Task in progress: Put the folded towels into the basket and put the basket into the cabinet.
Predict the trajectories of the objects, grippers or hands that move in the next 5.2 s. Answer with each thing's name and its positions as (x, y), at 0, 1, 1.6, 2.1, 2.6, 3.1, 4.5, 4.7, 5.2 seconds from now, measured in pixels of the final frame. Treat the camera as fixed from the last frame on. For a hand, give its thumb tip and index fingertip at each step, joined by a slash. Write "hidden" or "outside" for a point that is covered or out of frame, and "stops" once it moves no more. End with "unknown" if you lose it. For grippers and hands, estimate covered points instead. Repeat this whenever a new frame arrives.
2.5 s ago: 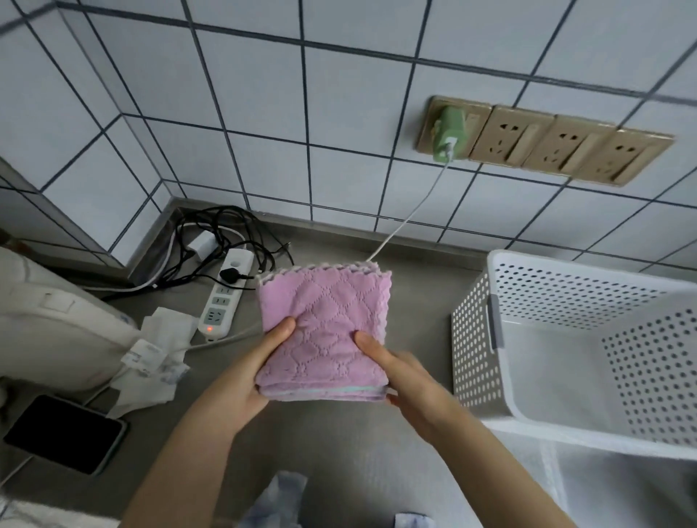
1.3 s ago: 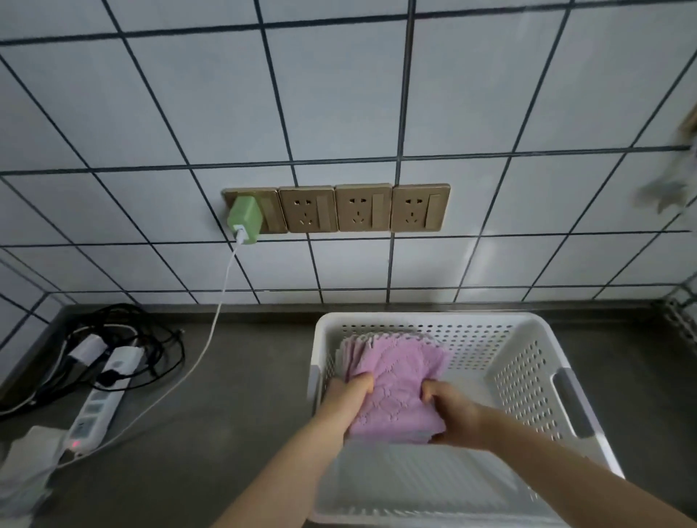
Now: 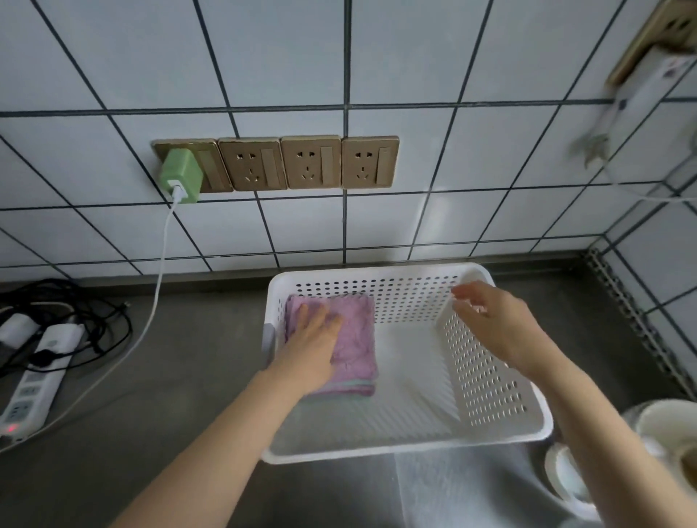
stack of folded towels, pink on top: (335, 343) (316, 361) (156, 431) outside outside hidden hidden hidden hidden
white perforated plastic basket: (397, 365) (377, 363) (241, 412) outside outside hidden hidden hidden hidden
left hand: (329, 352)/(345, 308) (254, 360)/(255, 377) (49, 466)/(54, 479) outside unknown
right hand: (455, 301)/(450, 286) (490, 308)/(492, 345) (354, 343)/(363, 362) (2, 526)/outside outside outside unknown

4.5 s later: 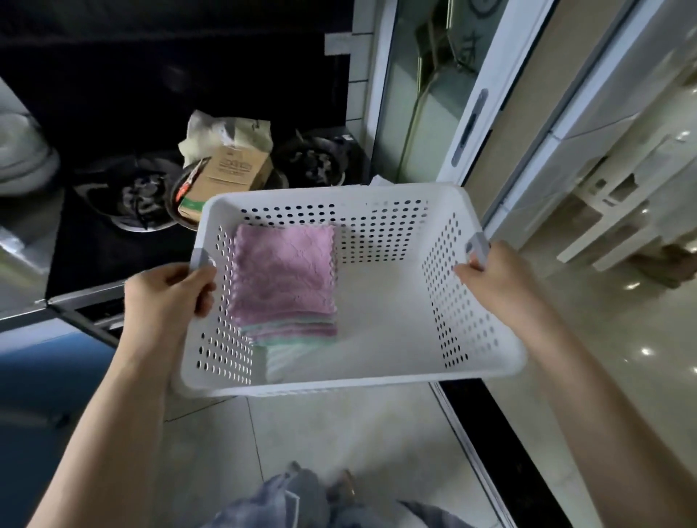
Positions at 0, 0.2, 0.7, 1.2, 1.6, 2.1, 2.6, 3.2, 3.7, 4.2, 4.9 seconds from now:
stack of folded towels, pink on top: (285, 281) (269, 236) (238, 152) (225, 79) outside outside outside outside outside outside outside
white perforated plastic basket: (346, 288) (326, 238) (286, 150) (281, 87) outside outside outside outside outside outside outside
left hand: (212, 268)/(213, 283) (202, 227)/(205, 241) (180, 135)/(184, 146) (162, 46)/(163, 56) outside outside outside outside outside unknown
right hand: (458, 264)/(482, 273) (423, 209)/(440, 210) (384, 121)/(385, 127) (354, 29)/(365, 49) outside outside outside outside outside outside outside

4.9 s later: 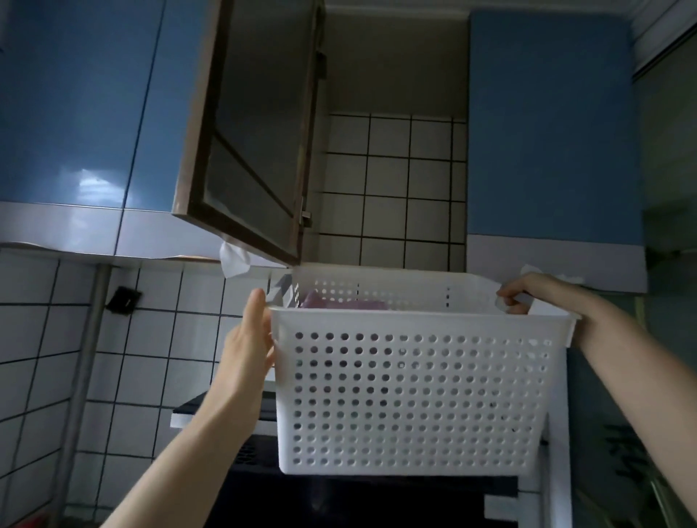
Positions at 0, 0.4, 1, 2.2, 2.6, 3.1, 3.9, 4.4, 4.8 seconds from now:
white perforated plastic basket: (412, 372) (426, 310) (417, 234) (417, 224) (425, 209) (428, 194) (393, 186) (370, 215) (363, 222)
left hand: (262, 294)/(309, 320) (345, 249)/(325, 241) (328, 149)/(310, 160) (487, 256)/(422, 181) (465, 230)/(404, 170) (419, 217)/(376, 172) (421, 245)/(414, 206) (382, 266)/(380, 243) (380, 276)/(371, 250)
right hand: (502, 298)/(510, 302) (543, 233)/(542, 244) (575, 144)/(538, 170) (531, 173)/(523, 184) (482, 172)/(482, 152) (499, 205)/(497, 212) (465, 195)/(467, 177) (415, 230)/(415, 228) (401, 237)/(401, 236)

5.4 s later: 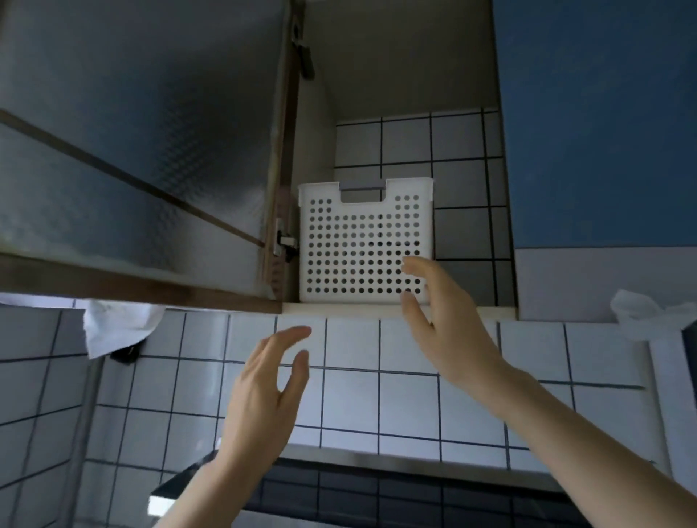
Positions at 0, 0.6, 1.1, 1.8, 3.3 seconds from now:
blue cabinet door with pale bottom strip: (147, 152) (147, 152) (208, 67) (382, 131) (375, 159)
left hand: (307, 350)/(315, 326) (44, 344)/(60, 318) (95, 319)/(110, 306) (424, 323)/(410, 323) (424, 370)/(433, 333)
right hand: (403, 293)/(404, 257) (9, 250)/(28, 187) outside (555, 355)/(527, 305) (522, 361)/(508, 318)

